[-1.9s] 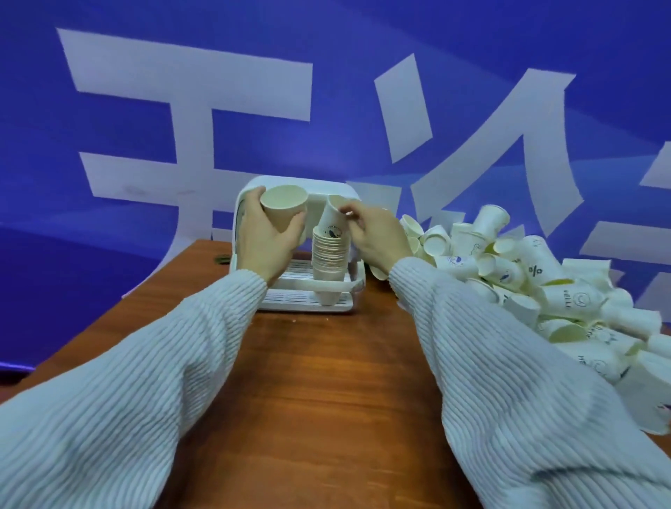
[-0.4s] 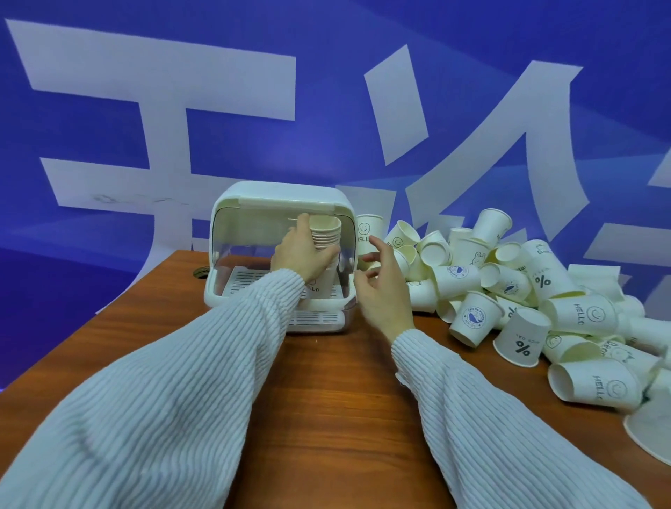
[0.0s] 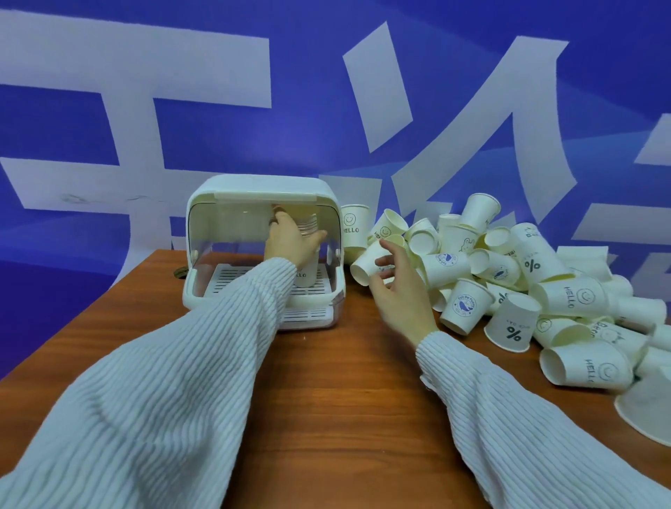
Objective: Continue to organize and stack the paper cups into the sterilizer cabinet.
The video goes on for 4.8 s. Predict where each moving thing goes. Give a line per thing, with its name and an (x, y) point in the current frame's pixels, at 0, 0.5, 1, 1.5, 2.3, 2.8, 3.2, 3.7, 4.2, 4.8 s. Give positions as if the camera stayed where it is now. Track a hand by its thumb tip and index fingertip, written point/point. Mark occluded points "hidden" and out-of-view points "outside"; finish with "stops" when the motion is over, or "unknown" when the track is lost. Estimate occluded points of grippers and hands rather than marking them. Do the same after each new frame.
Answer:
paper cup with blue logo: (465, 306) (471, 311) (473, 304) (437, 283) (253, 240) (301, 231) (319, 274) (309, 270) (309, 270) hidden
paper cup with percent sign: (513, 321) (516, 332) (518, 341) (497, 311) (306, 277) (313, 297) stops
paper cup with blue logo: (371, 263) (371, 263) (371, 263) (371, 263) (371, 263) (371, 263) (371, 263) (371, 263) (383, 257) (346, 232)
HELLO smiley paper cup: (407, 287) (407, 287) (407, 287) (407, 287) (407, 287) (407, 287) (407, 287) (407, 287) (404, 286) (409, 267)
left hand: (323, 233)/(285, 218) (433, 284)/(420, 263) (478, 331)/(450, 293) (457, 304)/(421, 260) (272, 245)/(228, 222) (314, 245)/(285, 206) (336, 276)/(311, 263) (383, 294)/(375, 278) (384, 273)/(363, 255) (354, 246)/(330, 241)
right hand: (372, 271)/(381, 240) (492, 305)/(492, 280) (524, 334)/(499, 298) (503, 319)/(501, 284) (315, 276)/(319, 279) (332, 275)/(332, 267) (354, 284)/(356, 270) (406, 290)/(408, 280) (416, 296)/(412, 294) (431, 266)/(424, 268)

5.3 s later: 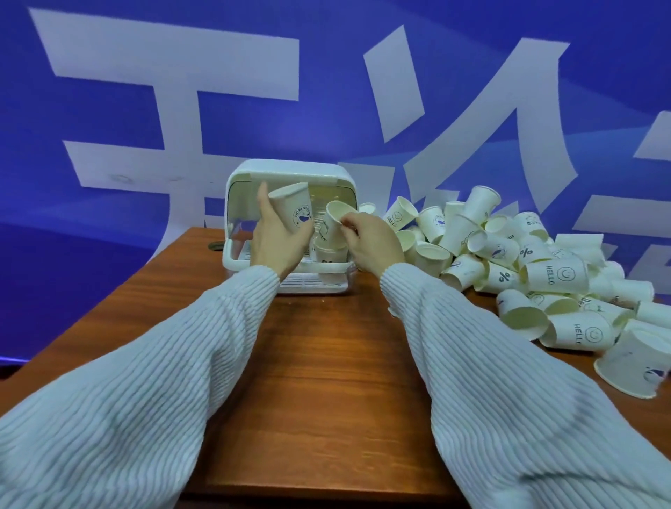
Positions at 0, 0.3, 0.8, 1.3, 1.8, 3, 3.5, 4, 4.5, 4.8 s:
paper cup with blue logo: (292, 208) (289, 211) (336, 206) (342, 241) (330, 239) hidden hidden hidden hidden hidden
HELLO smiley paper cup: (333, 224) (331, 246) (343, 243) hidden hidden hidden hidden hidden hidden hidden
HELLO smiley paper cup: (372, 249) (372, 249) (372, 249) (372, 249) (379, 240) (303, 199) (305, 211) (339, 225) (343, 235) (331, 234)
white paper cup: (430, 259) (430, 259) (430, 259) (426, 262) (424, 262) (344, 214) (333, 241) hidden hidden hidden
white paper cup: (406, 245) (406, 245) (406, 245) (406, 245) (406, 245) (406, 245) (406, 245) (406, 245) (373, 251) (387, 243)
left hand: (311, 223)/(263, 184) (305, 228)/(272, 196) (344, 228)/(326, 206) (347, 245)/(331, 248) (381, 256)/(377, 245) (290, 202)/(291, 177) (291, 208)/(292, 197) (332, 225)/(342, 216) (346, 251)/(350, 237) (387, 263)/(375, 220)
right hand: (346, 226)/(341, 233) (343, 249)/(333, 250) (364, 246)/(361, 237) (437, 252)/(440, 237) (429, 264)/(433, 271) (352, 219)/(343, 211) (352, 253)/(328, 243) (375, 241)/(367, 225) (383, 256)/(379, 247) (406, 251)/(403, 253)

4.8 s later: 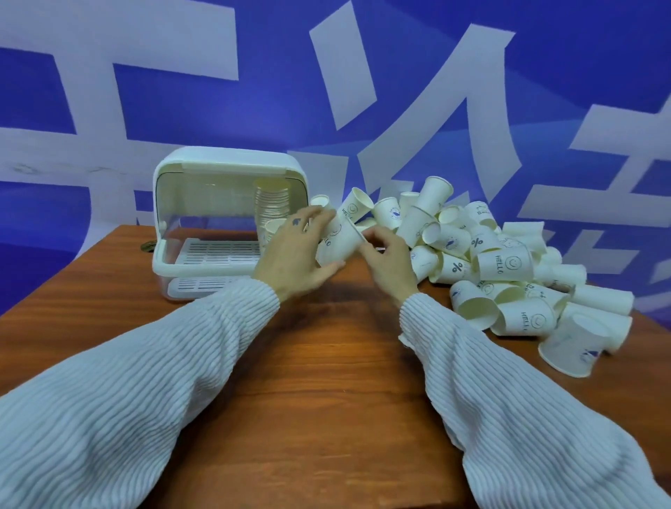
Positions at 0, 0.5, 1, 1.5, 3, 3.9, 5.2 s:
white paper cup: (340, 239) (399, 276) (317, 235) (217, 209) (285, 227) (285, 227) hidden
paper cup with blue logo: (474, 305) (467, 310) (369, 239) (285, 207) hidden hidden hidden
HELLO smiley paper cup: (524, 318) (524, 318) (524, 318) (524, 318) (524, 318) (539, 329) (234, 201)
wide paper cup with blue logo: (574, 345) (574, 345) (574, 345) (574, 345) (574, 345) (590, 370) (292, 197)
left hand: (340, 260)/(327, 214) (403, 294)/(393, 246) (326, 253)/(301, 204) (237, 225)/(197, 185) (435, 276)/(427, 249) (529, 346)/(516, 310) (248, 203)/(228, 204)
right hand: (361, 246)/(357, 249) (469, 297)/(457, 288) (390, 222)/(388, 222) (309, 197)/(307, 197) (449, 269)/(441, 269) (596, 375)/(565, 318) (298, 206)/(303, 217)

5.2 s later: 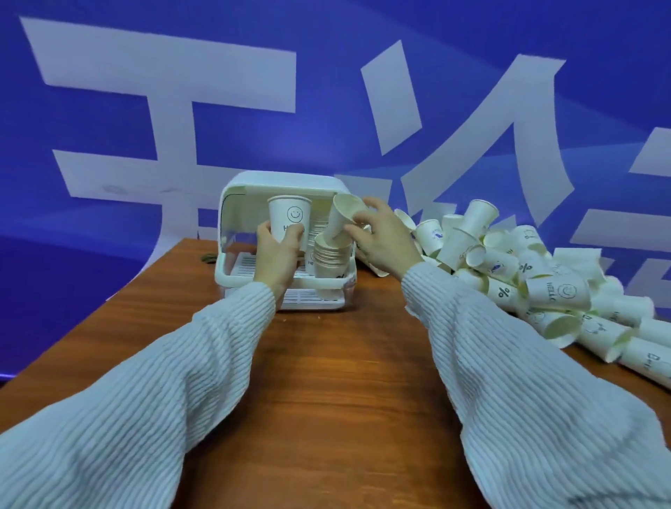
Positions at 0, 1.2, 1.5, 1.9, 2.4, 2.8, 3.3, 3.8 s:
HELLO smiley paper cup: (289, 220) (335, 223) (332, 245) (324, 239) (324, 239) (324, 239) (324, 239) hidden
HELLO smiley paper cup: (558, 292) (558, 292) (558, 292) (558, 292) (564, 292) (558, 293) (486, 271) (287, 214)
printed white paper cup: (551, 324) (551, 324) (551, 324) (551, 324) (551, 324) (549, 329) (520, 314) (345, 212)
left hand: (303, 223)/(283, 223) (344, 241)/(325, 203) (339, 238)/(322, 230) (433, 274)/(422, 253) (554, 313)/(550, 275) (561, 310)/(541, 276) (493, 287)/(466, 246) (306, 225)/(261, 189)
right hand: (346, 227)/(351, 237) (341, 260)/(346, 209) (344, 262)/(354, 219) (479, 295)/(478, 268) (588, 335)/(592, 326) (561, 337)/(560, 328) (555, 321)/(553, 316) (373, 205)/(371, 200)

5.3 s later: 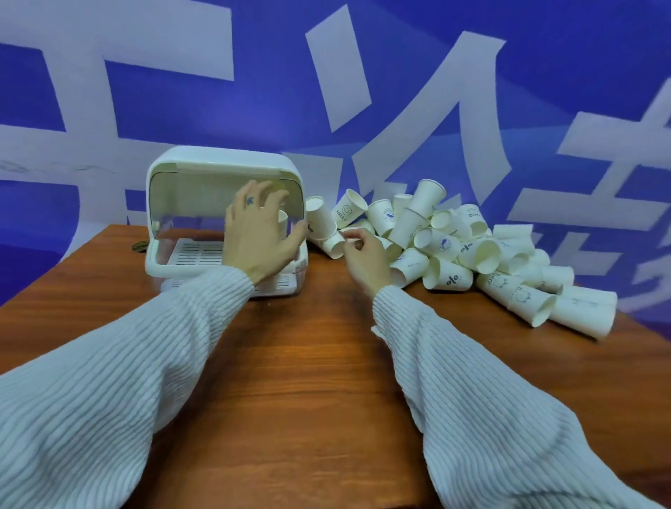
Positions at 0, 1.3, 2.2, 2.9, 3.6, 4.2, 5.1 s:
paper cup with percent sign: (269, 258) (269, 258) (269, 258) (269, 258) (263, 267) (234, 245) (235, 241)
paper cup with blue logo: (409, 268) (402, 281) (199, 196) (253, 176) (265, 213) (231, 199) hidden
paper cup with percent sign: (449, 275) (436, 296) (257, 193) hidden hidden hidden hidden
left hand: (303, 222)/(286, 196) (407, 293)/(386, 272) (212, 197)/(158, 163) (256, 185)/(235, 157) (282, 221)/(260, 199) (250, 211)/(214, 196) (414, 324)/(410, 266)
right hand: (348, 244)/(342, 233) (428, 309)/(442, 278) (271, 203)/(277, 213) (260, 241)/(277, 217) (253, 243)/(289, 170) (288, 256)/(308, 196) (434, 292)/(427, 280)

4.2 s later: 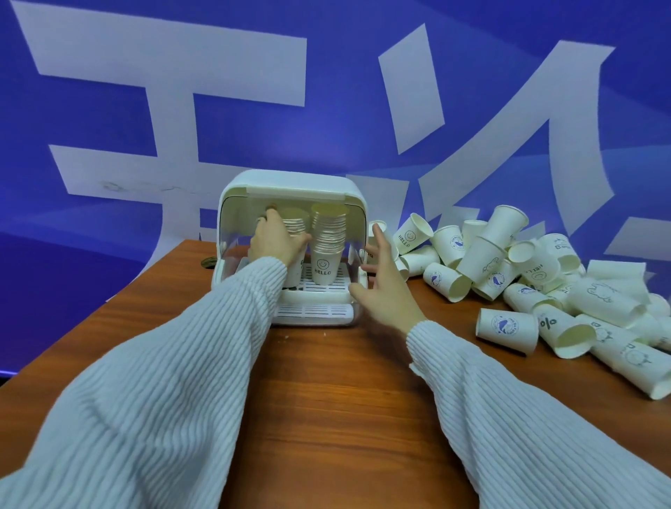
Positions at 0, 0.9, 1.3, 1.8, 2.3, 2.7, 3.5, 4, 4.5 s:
paper cup with round blue logo: (507, 330) (507, 330) (485, 350) (359, 265) (277, 249) (327, 233) (349, 271) (349, 271) hidden
paper cup with percent sign: (563, 331) (563, 331) (565, 326) (445, 256) (327, 284) (335, 290) stops
paper cup with percent sign: (382, 242) (382, 242) (382, 242) (382, 242) (382, 242) (382, 242) (382, 242) (399, 231) (364, 260)
left hand: (311, 235)/(277, 219) (490, 378)/(486, 307) (484, 370)/(470, 315) (378, 270)/(340, 235) (297, 257)/(255, 223) (336, 253)/(311, 210) (364, 274)/(350, 249) (367, 278)/(350, 244) (375, 278)/(346, 240)
right hand: (348, 286)/(373, 224) (515, 341)/(506, 326) (531, 338)/(532, 326) (467, 267)/(475, 256) (337, 279)/(326, 277) (365, 274)/(360, 266) (394, 262)/(395, 241) (409, 226)/(423, 226) (396, 263)/(396, 262)

